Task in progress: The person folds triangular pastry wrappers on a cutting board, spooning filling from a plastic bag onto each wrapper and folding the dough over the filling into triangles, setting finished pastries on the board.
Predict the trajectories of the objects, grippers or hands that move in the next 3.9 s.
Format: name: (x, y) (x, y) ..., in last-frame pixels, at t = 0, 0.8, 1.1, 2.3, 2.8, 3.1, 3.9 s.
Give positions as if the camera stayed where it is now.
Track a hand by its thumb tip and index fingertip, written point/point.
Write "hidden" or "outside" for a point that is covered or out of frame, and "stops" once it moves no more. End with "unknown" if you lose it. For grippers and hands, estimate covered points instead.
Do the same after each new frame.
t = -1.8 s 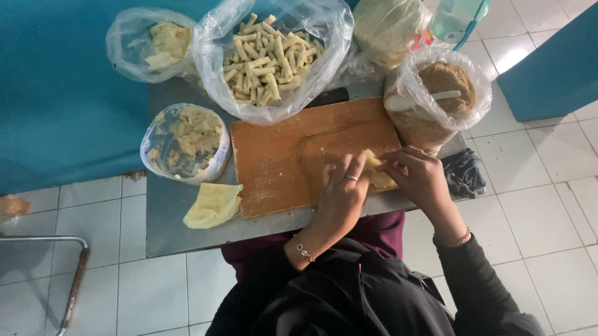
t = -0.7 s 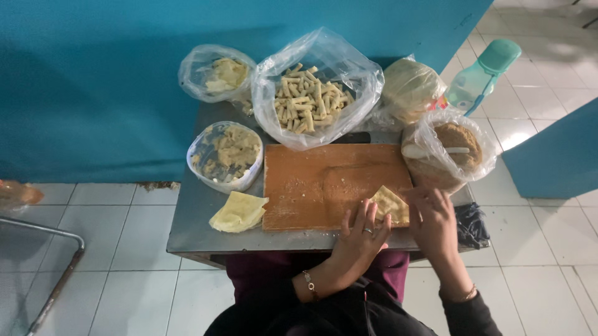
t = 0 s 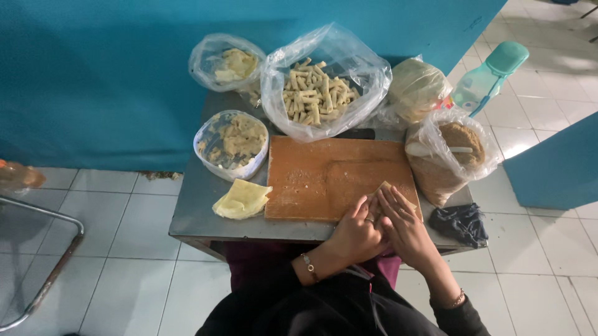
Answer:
stack of yellow pastry wrappers: (243, 200) (241, 202) (244, 201) (256, 201) (332, 207) (325, 208) (331, 205)
left hand: (392, 237)/(385, 211) (229, 211)/(210, 210) (228, 209)/(221, 202) (246, 200)/(242, 187) (336, 224)/(327, 192) (341, 229)/(330, 191) (320, 216)/(330, 189)
right hand: (384, 219)/(380, 193) (414, 224)/(427, 202) (406, 243)/(423, 222) (387, 238)/(392, 228) (338, 233)/(343, 207) (340, 227)/(337, 207) (333, 220)/(335, 210)

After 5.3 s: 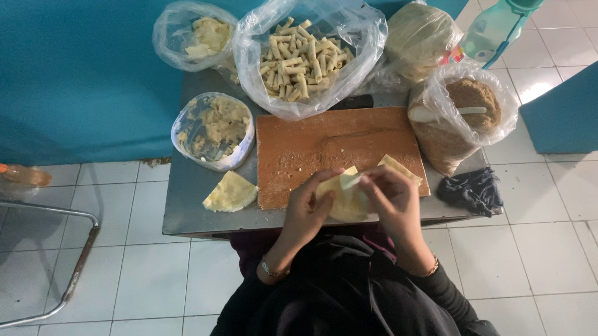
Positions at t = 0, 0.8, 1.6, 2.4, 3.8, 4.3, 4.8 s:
stack of yellow pastry wrappers: (342, 196) (324, 188) (329, 209) (269, 183) (226, 198) (235, 186) (305, 202)
thin pastry wrapper: (355, 187) (383, 164) (358, 195) (360, 159) (338, 177) stops
thin pastry wrapper: hidden hidden hidden hidden (282, 210) (282, 179) (290, 180)
left hand: (334, 194)/(340, 174) (307, 189)/(315, 168) (332, 198)/(333, 197) (253, 181)/(257, 181) (215, 208)/(213, 195) (221, 198)/(221, 176) (311, 220)/(306, 178)
right hand: (364, 181)/(361, 178) (413, 153)/(409, 151) (399, 183)/(394, 178) (361, 166)/(362, 167) (289, 196)/(291, 188) (288, 172)/(283, 157) (306, 220)/(310, 190)

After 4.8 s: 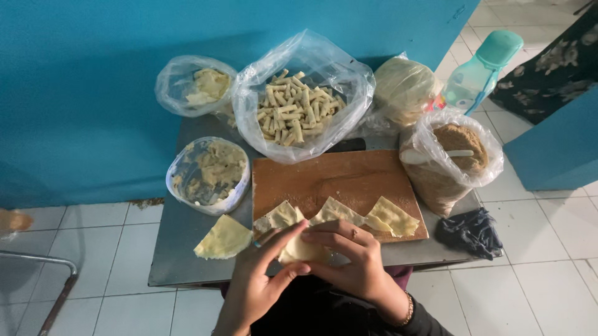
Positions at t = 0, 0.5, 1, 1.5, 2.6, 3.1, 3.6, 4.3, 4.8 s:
stack of yellow pastry wrappers: (301, 245) (277, 232) (257, 222) (254, 220) (252, 217) (248, 217) (234, 218) (285, 219) (311, 224)
thin pastry wrapper: hidden (342, 190) (299, 180) (301, 183) (297, 183) (296, 180) (304, 180) stops
left hand: (308, 265)/(302, 220) (273, 237)/(268, 201) (252, 224)/(243, 193) (250, 223)/(241, 191) (247, 220)/(238, 189) (241, 219)/(232, 188) (231, 221)/(219, 192) (282, 230)/(270, 191) (321, 244)/(307, 200)
right hand: (303, 265)/(306, 233) (359, 186)/(352, 182) (299, 194)/(302, 190) (322, 192)/(313, 182) (308, 168)/(310, 166) (308, 160)/(312, 161) (280, 232)/(283, 227) (312, 242)/(310, 228) (324, 238)/(322, 229)

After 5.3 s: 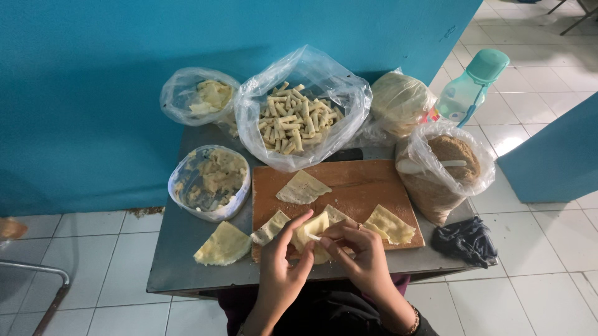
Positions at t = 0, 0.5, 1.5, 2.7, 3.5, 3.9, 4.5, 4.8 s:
stack of yellow pastry wrappers: (313, 235) (312, 231) (283, 215) (215, 251) stops
thin pastry wrapper: (271, 228) (271, 228) (271, 228) (260, 234) (279, 233) stops
thin pastry wrapper: hidden hidden (415, 164) (359, 182) stops
plastic tub of pale paste: (209, 183) (209, 183) (209, 183) (209, 183) (212, 178) (230, 187) (271, 210) (272, 211)
left hand: (314, 244)/(312, 213) (310, 240)/(310, 211) (268, 223)/(251, 202) (210, 236)/(190, 219) (236, 207)/(161, 162) (254, 221)/(142, 209) (246, 265)/(238, 204) (218, 247)/(260, 195)
right hand: (325, 242)/(322, 240) (325, 242)/(321, 231) (414, 175)/(417, 166) (262, 220)/(254, 200) (239, 162)/(239, 151) (300, 200)/(310, 177) (345, 213)/(353, 192) (343, 213)/(349, 186)

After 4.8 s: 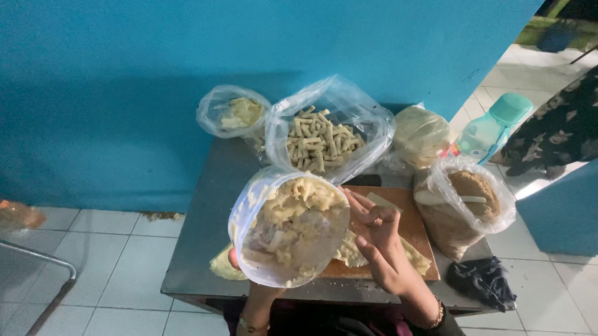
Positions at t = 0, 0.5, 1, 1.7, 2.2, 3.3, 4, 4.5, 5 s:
plastic tub of pale paste: (290, 227) (296, 233) (302, 237) (248, 210) (225, 188) (235, 186) stops
left hand: (230, 257)/(276, 211) (254, 270)/(292, 226) (269, 281)/(299, 237) (270, 259)/(212, 218) (235, 218)/(186, 188) (288, 277)/(289, 264) (297, 275)/(294, 257) (351, 278)/(351, 254) (350, 278)/(349, 260)
right hand: (358, 236)/(367, 211) (331, 261)/(310, 226) (337, 265)/(323, 246) (381, 234)/(386, 213) (367, 244)/(368, 229) (304, 277)/(293, 250) (362, 236)/(357, 215) (372, 269)/(356, 239) (363, 272)/(348, 248)

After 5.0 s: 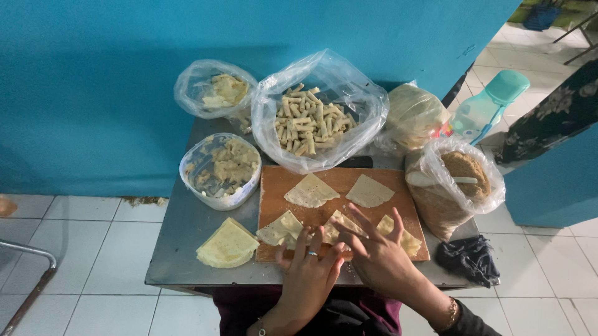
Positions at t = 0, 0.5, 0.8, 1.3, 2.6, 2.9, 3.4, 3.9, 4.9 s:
left hand: (341, 260)/(339, 243) (340, 260)/(341, 239) (340, 260)/(341, 239) (341, 259)/(339, 241) (322, 263)/(318, 259) (283, 245)/(271, 225) (286, 247)/(273, 228) stops
right hand: (354, 253)/(338, 231) (352, 249)/(341, 227) (367, 243)/(343, 220) (350, 251)/(341, 228) (359, 247)/(344, 226) (296, 258)/(283, 228) (284, 260)/(283, 227) (299, 256)/(291, 222) (304, 241)/(306, 224)

